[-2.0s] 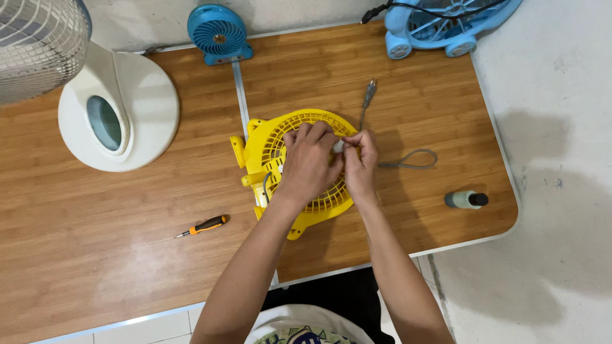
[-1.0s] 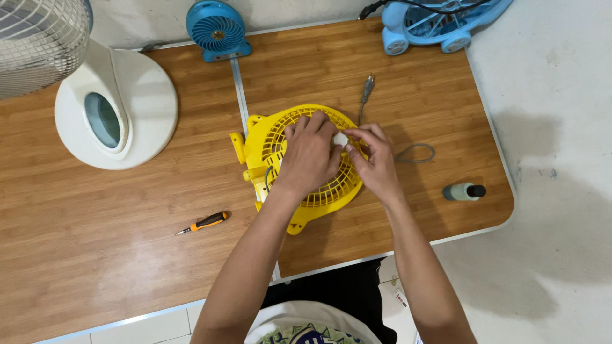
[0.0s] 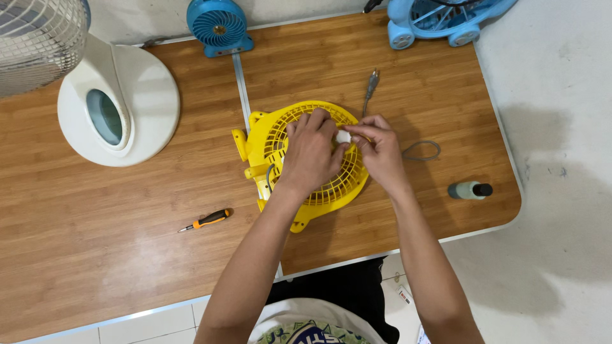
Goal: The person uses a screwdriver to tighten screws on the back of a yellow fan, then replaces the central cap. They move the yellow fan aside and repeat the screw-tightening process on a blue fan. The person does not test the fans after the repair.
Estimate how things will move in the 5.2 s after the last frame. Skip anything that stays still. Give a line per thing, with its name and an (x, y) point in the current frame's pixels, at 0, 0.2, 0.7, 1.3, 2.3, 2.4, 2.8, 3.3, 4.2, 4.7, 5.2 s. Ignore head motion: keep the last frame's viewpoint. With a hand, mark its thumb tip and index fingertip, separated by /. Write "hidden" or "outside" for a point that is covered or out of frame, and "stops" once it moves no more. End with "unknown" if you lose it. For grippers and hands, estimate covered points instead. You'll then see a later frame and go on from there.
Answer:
white round fan cap: (343, 137) (343, 136) (345, 135) (347, 137) (342, 135) (341, 134) (344, 132) (344, 134) (340, 144) (326, 156) (326, 156)
left hand: (344, 148)/(336, 135) (345, 146)/(336, 131) (339, 145)/(335, 134) (338, 143)/(338, 135) (336, 143)/(339, 130) (335, 141)/(341, 128) (339, 145)/(337, 127) (337, 144)/(337, 127) (343, 145)/(334, 130) (335, 178)/(332, 145) (334, 205)/(328, 159)
right hand: (353, 138)/(343, 127) (354, 138)/(349, 131) (351, 141)/(348, 126) (348, 141)/(351, 133) (352, 132)/(354, 131) (351, 135)/(354, 134) (356, 132)/(354, 130) (348, 141)/(353, 132) (350, 135)/(345, 127) (363, 140)/(368, 129) (371, 136)/(359, 129)

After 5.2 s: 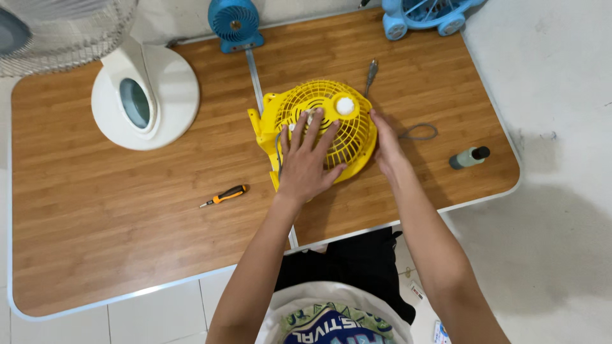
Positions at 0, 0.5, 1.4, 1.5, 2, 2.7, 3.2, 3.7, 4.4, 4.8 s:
yellow cartoon fan: (318, 136) (318, 136) (322, 137) (325, 136) (330, 127) (320, 110) (326, 82) (330, 72) (334, 35) (333, 28)
left hand: (343, 168)/(337, 123) (320, 172)/(304, 128) (318, 166)/(286, 123) (315, 160)/(289, 119) (329, 180)/(298, 134) (293, 144)/(269, 98) (288, 115)/(255, 72) (310, 150)/(287, 107) (305, 115)/(287, 75) (307, 106)/(282, 66)
right hand: (373, 112)/(361, 111) (372, 120)/(375, 110) (370, 112)/(381, 94) (368, 112)/(387, 91) (333, 117)/(382, 86) (350, 88)/(362, 54) (364, 138)/(391, 88) (363, 127)/(390, 95) (366, 89)/(392, 57) (369, 83)/(408, 56)

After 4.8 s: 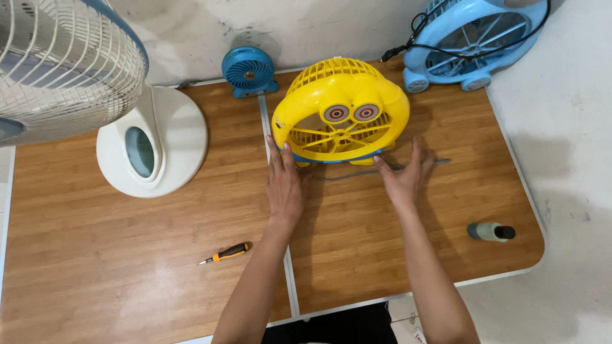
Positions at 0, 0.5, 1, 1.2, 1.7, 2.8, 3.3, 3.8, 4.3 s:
yellow cartoon fan: (340, 112) (342, 93) (343, 62) (342, 56) (343, 53) (326, 71) stops
light blue bear fan: (474, 42) (474, 42) (474, 42) (474, 42) (474, 42) (474, 42) (476, 41) (470, 65) (465, 83)
left hand: (308, 178)/(284, 143) (310, 160)/(289, 125) (308, 134)/(288, 93) (309, 125)/(288, 84) (311, 120)/(288, 84) (442, 93)/(478, 39) (450, 66)/(471, 2) (434, 82)/(464, 41) (450, 107)/(454, 69)
right hand: (375, 159)/(418, 137) (378, 137)/(420, 109) (378, 109)/(397, 90) (377, 102)/(394, 85) (378, 101)/(396, 83) (480, 91)/(524, 55) (504, 71)/(579, 22) (518, 85)/(558, 58) (511, 121)/(530, 98)

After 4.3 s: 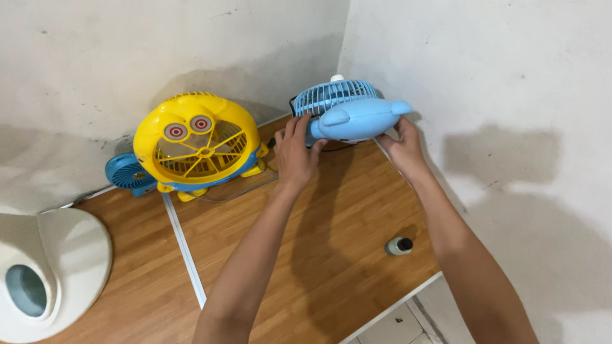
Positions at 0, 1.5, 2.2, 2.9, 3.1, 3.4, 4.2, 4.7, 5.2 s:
light blue bear fan: (346, 113) (318, 206) (271, 245) (256, 250) (257, 247) (259, 246) (265, 264) (274, 270) (270, 263)
left hand: (323, 143)/(309, 114) (296, 241)/(280, 222) (219, 271)/(195, 265) (230, 269)/(207, 256) (245, 266)/(220, 250) (245, 268)/(222, 252) (246, 285)/(223, 267) (206, 334)/(184, 318) outside/(191, 337)
right hand: (375, 134)/(379, 112) (324, 267)/(329, 244) (254, 313)/(258, 280) (252, 253)/(246, 240) (246, 240)/(240, 214) (246, 250)/(243, 218) (253, 267)/(252, 232) (241, 327)/(217, 296) (239, 322)/(215, 290)

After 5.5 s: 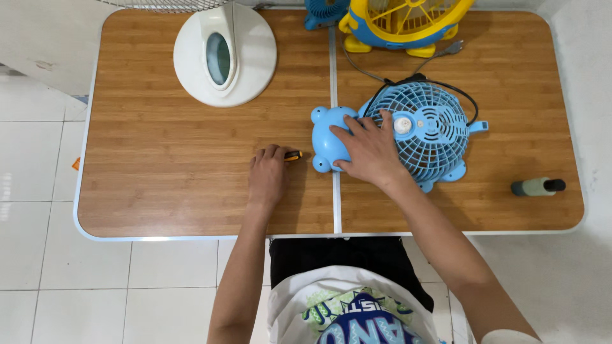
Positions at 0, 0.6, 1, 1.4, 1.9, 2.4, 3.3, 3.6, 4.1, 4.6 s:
light blue bear fan: (404, 135) (401, 121) stops
orange and black screwdriver: (287, 157) (310, 95) (310, 75) (319, 80) (321, 85) (327, 84) stops
left hand: (282, 163)/(286, 149) (315, 102)/(307, 89) (314, 85)/(305, 65) (320, 91)/(321, 69) (318, 96)/(322, 75) (326, 97)/(325, 80) (329, 90)/(317, 80) (331, 91)/(316, 77) (330, 86)/(322, 74) (332, 88)/(319, 71)
right hand: (338, 166)/(333, 130) (340, 91)/(335, 77) (339, 98)/(332, 83) (330, 87)/(325, 70) (336, 90)/(328, 78) (322, 89)/(326, 77) (325, 82)/(326, 71) (323, 84)/(325, 75) (329, 83)/(326, 72) (328, 82)/(320, 75)

